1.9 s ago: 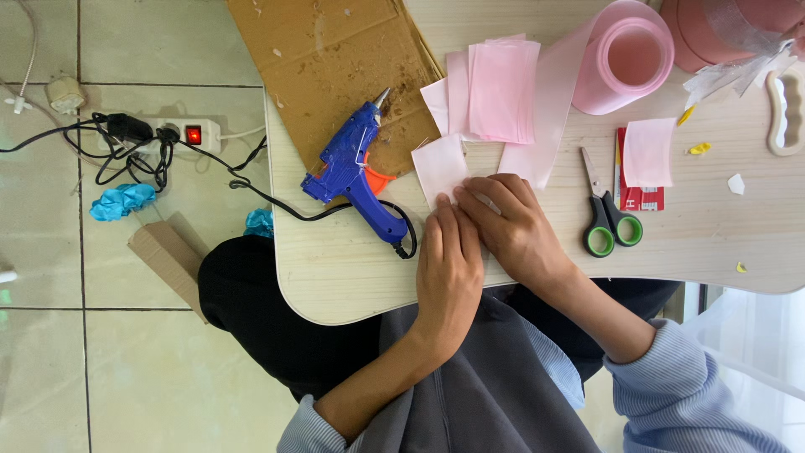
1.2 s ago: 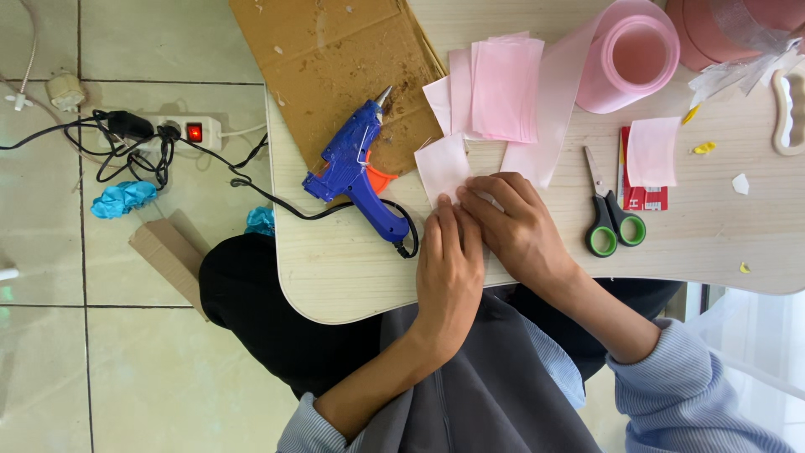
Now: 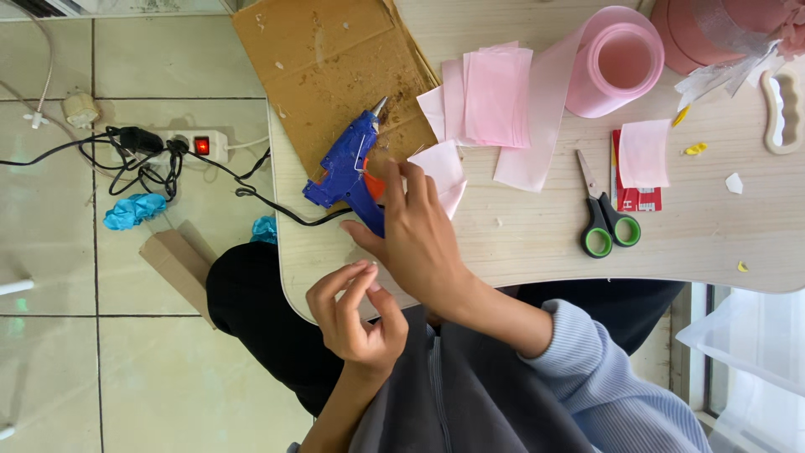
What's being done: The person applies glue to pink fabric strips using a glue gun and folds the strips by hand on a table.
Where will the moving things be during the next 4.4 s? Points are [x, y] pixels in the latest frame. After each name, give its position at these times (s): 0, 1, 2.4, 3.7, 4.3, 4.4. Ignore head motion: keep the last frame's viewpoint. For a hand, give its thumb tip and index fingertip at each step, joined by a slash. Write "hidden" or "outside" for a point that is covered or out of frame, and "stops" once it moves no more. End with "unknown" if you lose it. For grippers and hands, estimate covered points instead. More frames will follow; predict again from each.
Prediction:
blue hot glue gun: [347, 164] [503, 258] [485, 252] [493, 247] stops
left hand: [362, 278]/[371, 269] [420, 213]/[425, 194] [416, 245]/[437, 227] stops
right hand: [344, 222]/[377, 167] [502, 297]/[473, 283] [487, 279]/[467, 300] [489, 274]/[477, 300] stops

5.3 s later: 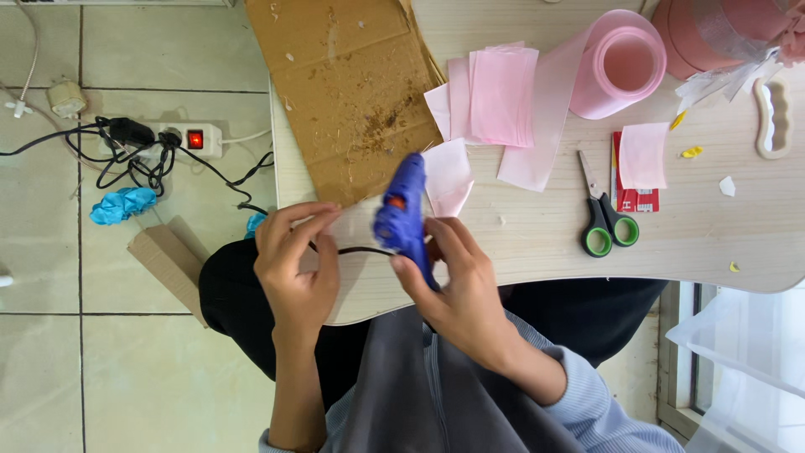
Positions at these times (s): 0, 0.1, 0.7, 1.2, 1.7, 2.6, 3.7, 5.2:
blue hot glue gun: [402, 211] [366, 184] [342, 148] stops
left hand: [324, 227]/[343, 215] [307, 232]/[317, 216] [349, 257]/[359, 234] [434, 240]/[439, 219] [439, 227]/[443, 220] [437, 214]/[437, 223] [442, 219]/[443, 209] [441, 226]/[442, 204]
right hand: [398, 259]/[418, 229] [361, 232]/[392, 204] [460, 203]/[428, 192] [463, 210]/[461, 210] [464, 212]/[461, 209] [458, 200]/[468, 204] [460, 204]/[453, 200] [461, 210]/[452, 204]

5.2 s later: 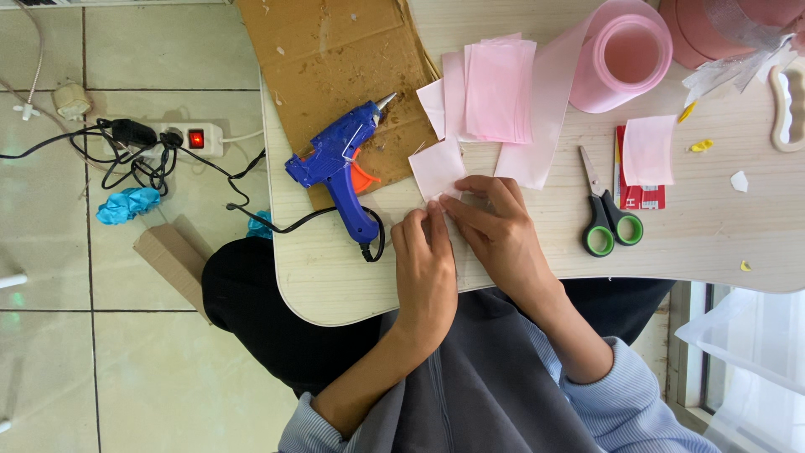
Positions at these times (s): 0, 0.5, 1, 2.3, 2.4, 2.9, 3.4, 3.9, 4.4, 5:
small pink fabric strip: [438, 170] [438, 170] [438, 170] [454, 195] [454, 195] [456, 193] [492, 211] [492, 246] [473, 216] [457, 212]
left hand: [435, 228]/[436, 205] [434, 227]/[433, 204] [436, 225]/[435, 204] [445, 240]/[433, 213] [447, 232]/[434, 209] [453, 232]/[449, 217] [482, 258]/[454, 224] [479, 251]/[475, 209] [457, 240]/[456, 219] [445, 243]/[448, 232]
right hand: [455, 211]/[446, 204] [455, 209]/[446, 202] [456, 208]/[445, 200] [475, 215]/[480, 217] [482, 214]/[485, 210] [482, 216]/[466, 203] [510, 240]/[501, 232] [531, 253]/[524, 253] [487, 237]/[483, 231] [483, 226]/[480, 220]

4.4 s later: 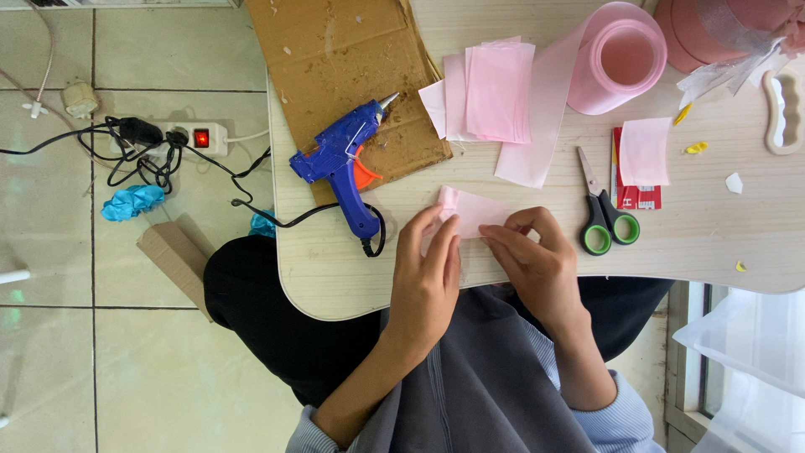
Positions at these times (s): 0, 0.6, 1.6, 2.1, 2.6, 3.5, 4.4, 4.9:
small pink fabric strip: [474, 213] [458, 208] [451, 205] stops
left hand: [458, 235]/[457, 214] [447, 239]/[449, 228] [450, 244]/[457, 228] [448, 244]/[456, 231] [445, 243]/[456, 227] stops
right hand: [488, 234]/[484, 227] [484, 222]/[481, 217] [471, 205]/[472, 199] [472, 203]/[468, 201] [470, 203]/[470, 201] [473, 206]/[471, 203] [473, 205]/[471, 201] [477, 205]/[472, 210]

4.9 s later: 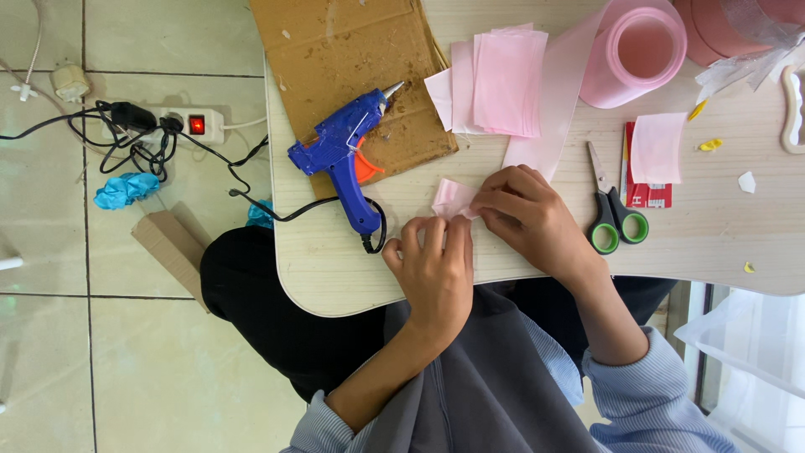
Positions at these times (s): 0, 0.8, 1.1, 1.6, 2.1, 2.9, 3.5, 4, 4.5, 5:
blue hot glue gun: [337, 137] [337, 137] [337, 137] [341, 149] [542, 218] [515, 226] [515, 227] [516, 226] [523, 218] [526, 215]
small pink fabric strip: [454, 199] [468, 209] [476, 204] [470, 197] [461, 186] [453, 184] stops
left hand: [461, 219]/[462, 223] [455, 245]/[457, 236] [458, 252]/[456, 244] [456, 257]/[448, 228] [455, 241]/[442, 201] stops
right hand: [481, 203]/[476, 208] [510, 207]/[493, 212] [330, 234]/[386, 162] [354, 220]/[374, 175] [533, 266]/[513, 259] [510, 271]/[499, 282] [510, 275]/[502, 287] [512, 274]/[510, 303] [514, 263]/[506, 271] [515, 258]/[508, 267]

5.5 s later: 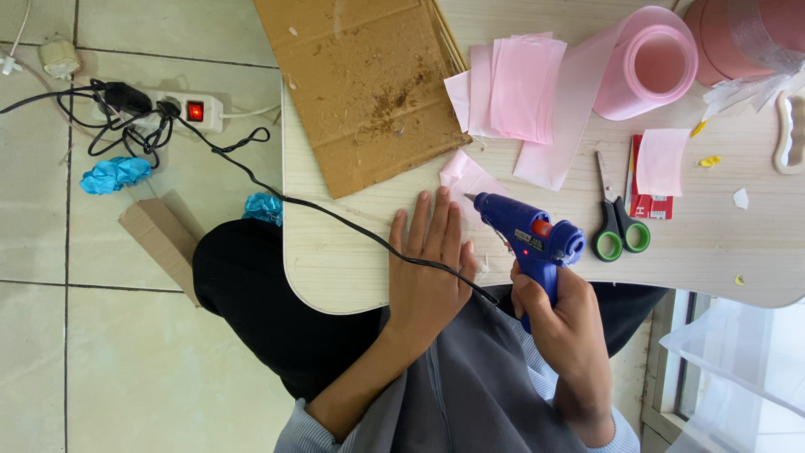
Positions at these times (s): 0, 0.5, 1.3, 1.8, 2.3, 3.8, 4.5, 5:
blue hot glue gun: [527, 233] [529, 234] [527, 236] [487, 125] [348, 98] stops
small pink fabric strip: [468, 184] [468, 184] [468, 184] [450, 174] [491, 188] [464, 177] stops
left hand: [468, 245]/[457, 203] [468, 242]/[457, 202] [467, 243]/[456, 203] [456, 259]/[448, 242] [465, 249]/[461, 215] [455, 235]/[465, 206] stops
right hand: [523, 282]/[520, 308] [524, 283]/[524, 313] [525, 287]/[521, 311] [465, 188]/[461, 184] [369, 155]/[399, 132] [486, 187]/[485, 182] [486, 190]/[482, 189] [492, 191]/[480, 192]

